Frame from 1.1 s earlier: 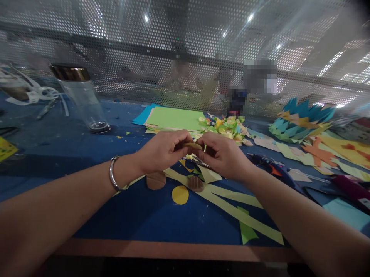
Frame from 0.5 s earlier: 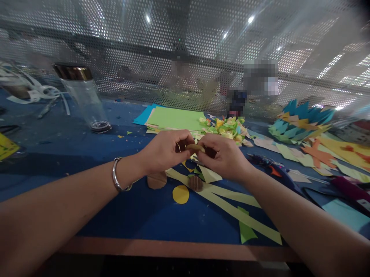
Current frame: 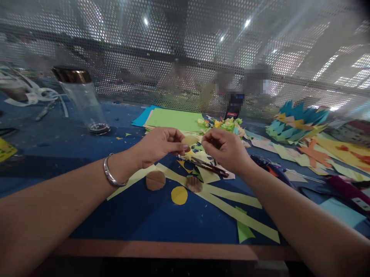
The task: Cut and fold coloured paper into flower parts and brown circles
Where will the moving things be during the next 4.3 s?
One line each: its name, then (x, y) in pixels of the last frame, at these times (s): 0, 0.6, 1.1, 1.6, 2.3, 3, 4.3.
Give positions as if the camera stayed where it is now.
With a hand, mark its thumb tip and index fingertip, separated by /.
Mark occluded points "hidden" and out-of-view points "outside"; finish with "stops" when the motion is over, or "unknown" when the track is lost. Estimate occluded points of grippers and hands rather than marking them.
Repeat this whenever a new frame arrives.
left hand: (192, 147)/(186, 144) (190, 145)/(190, 142) (194, 143)/(192, 139) (193, 137)/(192, 138) (199, 148)/(198, 138) (197, 147)/(198, 138) (200, 152)/(193, 156)
right hand: (205, 144)/(206, 147) (197, 149)/(197, 143) (200, 148)/(196, 148) (199, 150)/(194, 150) (197, 148)/(200, 149) (198, 146)/(200, 145) (195, 146)/(197, 147)

